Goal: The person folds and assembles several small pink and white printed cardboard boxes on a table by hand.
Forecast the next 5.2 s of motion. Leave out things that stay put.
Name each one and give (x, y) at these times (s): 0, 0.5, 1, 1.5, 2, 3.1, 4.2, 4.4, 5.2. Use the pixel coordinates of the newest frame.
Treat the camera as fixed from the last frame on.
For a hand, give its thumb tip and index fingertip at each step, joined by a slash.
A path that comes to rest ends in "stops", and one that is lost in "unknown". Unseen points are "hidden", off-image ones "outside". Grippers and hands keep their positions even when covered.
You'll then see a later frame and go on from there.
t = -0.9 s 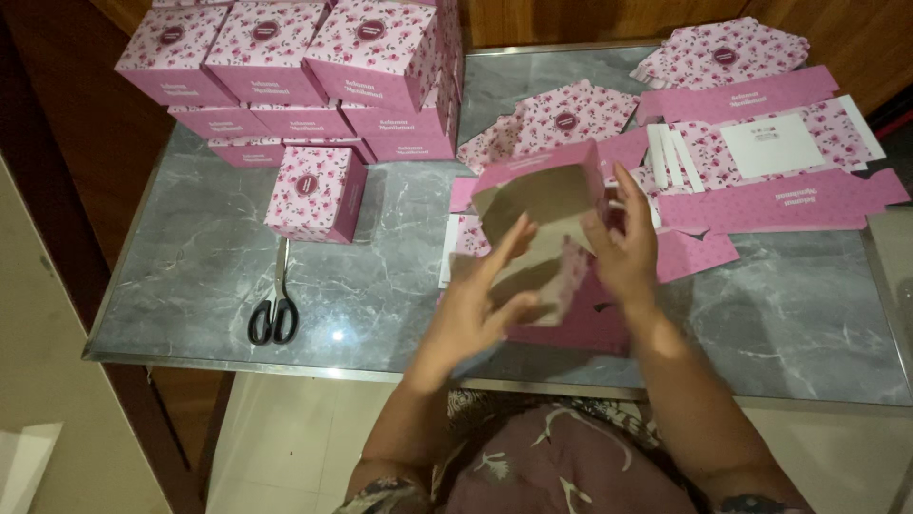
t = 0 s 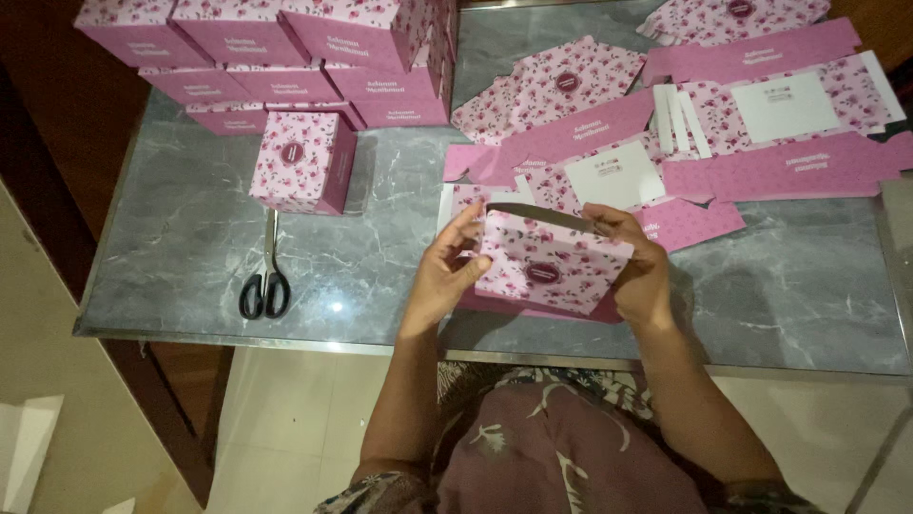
pink floral cardboard box: (549, 260) (531, 246) (546, 254) (544, 253) (541, 254) (537, 239) (527, 233) (525, 234) (534, 230)
left hand: (493, 258)/(472, 200) (478, 250)/(459, 223) (485, 258)/(475, 231) (485, 259)/(476, 235) (485, 261)/(477, 242) (485, 269)/(467, 225) (490, 252)/(463, 199) (494, 253)/(461, 197) (504, 254)/(469, 201)
right hand: (590, 279)/(605, 243) (603, 249)/(601, 224) (585, 266)/(602, 234) (582, 263)/(607, 226) (594, 263)/(608, 235) (593, 265)/(609, 224) (586, 247)/(587, 195) (587, 247)/(589, 199) (600, 247)/(600, 228)

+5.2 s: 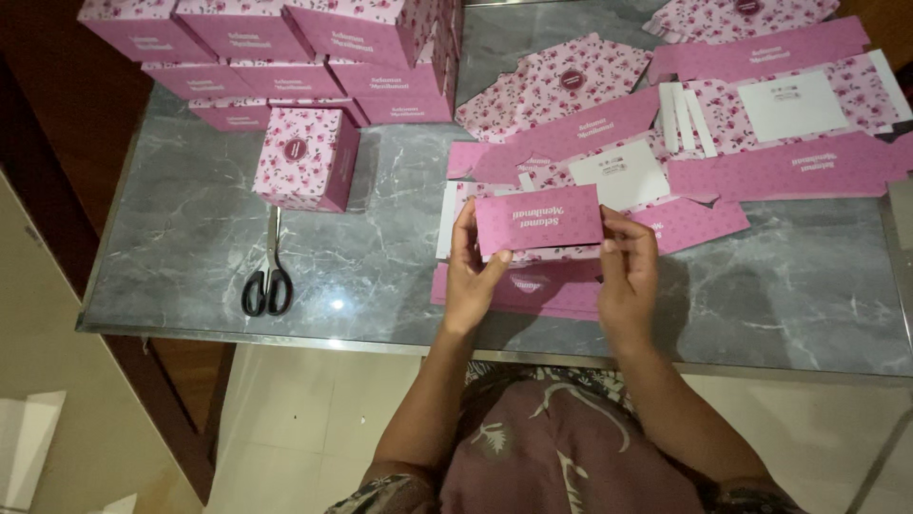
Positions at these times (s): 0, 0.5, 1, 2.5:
pink floral cardboard box: (541, 228) (541, 227) (540, 227) (533, 267)
left hand: (510, 252)/(476, 199) (514, 256)/(479, 203) (514, 253)/(477, 204) (508, 273)/(496, 247)
right hand: (607, 246)/(607, 227) (609, 236)/(605, 212) (602, 233)/(600, 209) (571, 269)/(568, 246)

